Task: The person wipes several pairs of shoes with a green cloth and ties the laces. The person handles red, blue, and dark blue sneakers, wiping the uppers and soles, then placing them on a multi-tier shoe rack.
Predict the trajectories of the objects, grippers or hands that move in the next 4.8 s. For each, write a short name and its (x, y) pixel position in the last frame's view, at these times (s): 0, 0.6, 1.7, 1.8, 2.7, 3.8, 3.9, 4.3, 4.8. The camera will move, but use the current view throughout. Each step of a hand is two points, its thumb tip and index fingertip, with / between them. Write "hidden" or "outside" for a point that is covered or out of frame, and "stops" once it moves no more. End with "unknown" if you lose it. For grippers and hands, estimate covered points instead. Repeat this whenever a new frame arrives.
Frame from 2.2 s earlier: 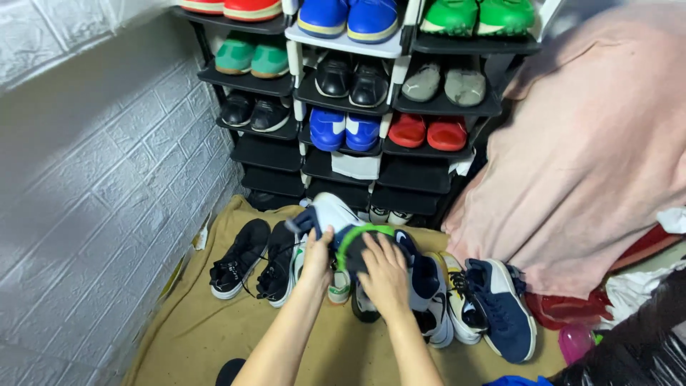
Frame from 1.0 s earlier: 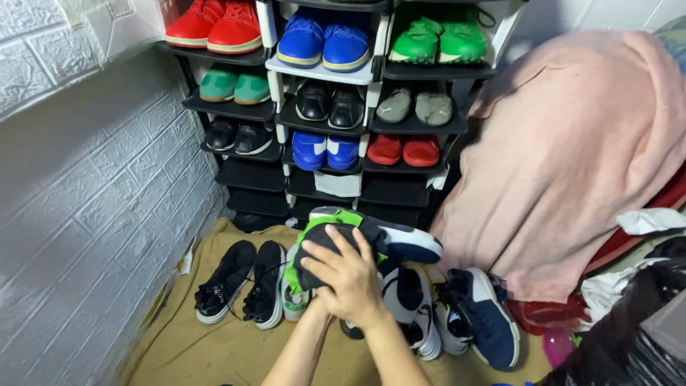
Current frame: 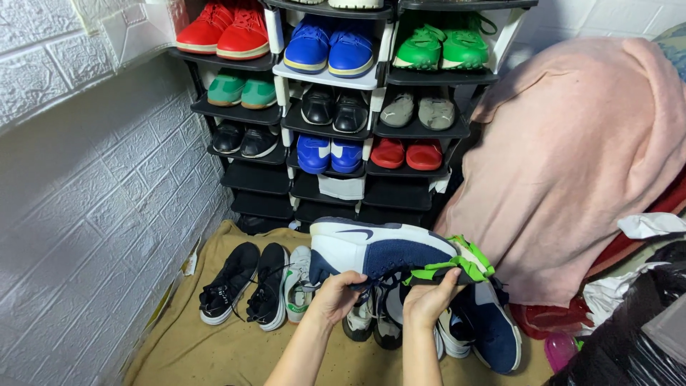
navy and white Nike sneaker: (377, 252) (378, 225) (331, 242) (328, 245) (335, 220) (404, 253) (405, 266) (372, 272) (368, 242)
green-edged cleaning cloth: (452, 265) (382, 228) (348, 288) (366, 297) (358, 219) (341, 218) (315, 220) (382, 252) (373, 229)
left hand: (361, 276)/(365, 273) (356, 250)/(367, 250) (307, 252)/(325, 244) (307, 249)/(321, 241) (324, 238)/(344, 231) (368, 266)/(368, 258) (372, 264)/(374, 253) (357, 269)/(355, 270) (361, 249)/(362, 248)
right hand: (457, 269)/(469, 258) (374, 257)/(381, 236) (355, 311)/(348, 288) (367, 312)/(378, 290) (364, 228)/(366, 227) (344, 230)/(342, 207) (317, 245)/(313, 224) (373, 244)/(371, 226) (371, 232)/(373, 208)

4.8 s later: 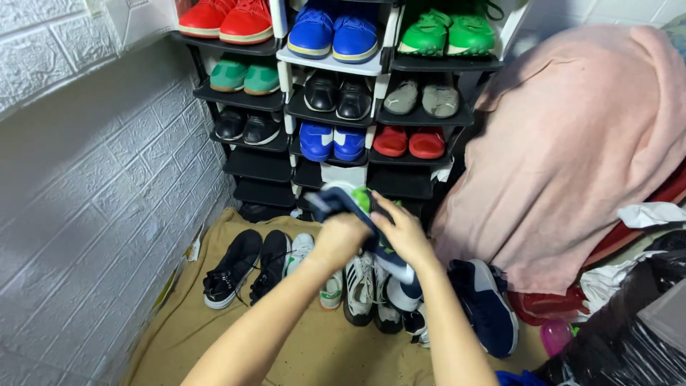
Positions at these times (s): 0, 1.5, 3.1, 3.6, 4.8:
navy and white Nike sneaker: (370, 227) (286, 251) (268, 169) (278, 168) (275, 173)
green-edged cleaning cloth: (375, 214) (363, 290) hidden (371, 326) (420, 305)
navy and white Nike sneaker: (403, 287) (403, 287) (403, 287) (403, 287) (377, 264)
left hand: (363, 234)/(364, 233) (294, 260)/(289, 252) (272, 200)/(243, 190) (285, 195)/(261, 180) (323, 259)/(325, 240)
right hand: (373, 217)/(375, 193) (365, 308)/(358, 299) unknown

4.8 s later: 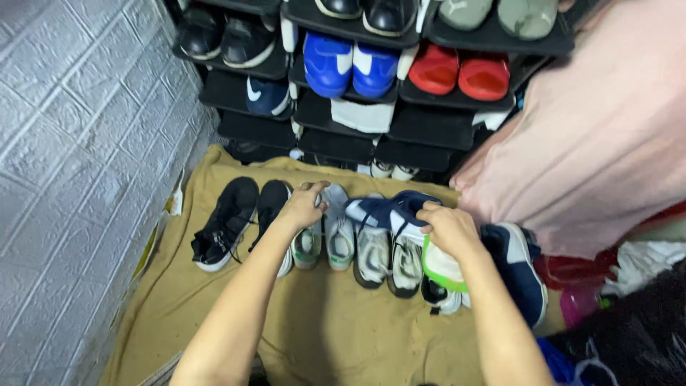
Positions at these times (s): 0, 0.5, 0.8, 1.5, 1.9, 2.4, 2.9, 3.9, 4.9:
green-edged cleaning cloth: (445, 265) (371, 265) (402, 273) (402, 267) (413, 263) stops
navy and white Nike sneaker: (394, 213) (346, 240) (346, 240) (340, 236) (352, 241) (345, 235) (343, 235) (348, 237) (353, 243)
left hand: (329, 203)/(331, 181) (334, 233)/(354, 208) (333, 223)/(360, 205) (324, 218)/(326, 207) (345, 225)/(346, 209) (306, 191)/(314, 192) (317, 204)/(312, 191) (346, 201)/(350, 206) (363, 212)/(363, 209)
right hand: (427, 229)/(418, 214) (380, 237)/(375, 213) (404, 233)/(410, 222) (363, 207)/(362, 211) (338, 215)/(339, 218) (352, 235)/(358, 222) (359, 239)/(360, 241) (370, 201)/(362, 199) (361, 216)/(358, 207)

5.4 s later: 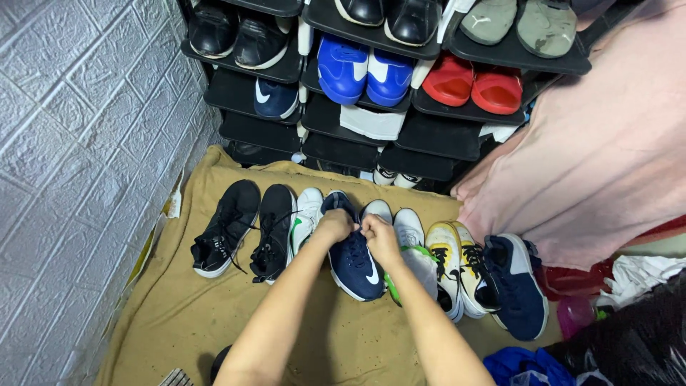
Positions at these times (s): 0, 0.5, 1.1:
left hand: (357, 225)/(351, 226) (349, 221)/(353, 219) (329, 213)/(331, 202)
right hand: (365, 231)/(368, 229) (362, 229)/(364, 229) (381, 250)/(380, 247)

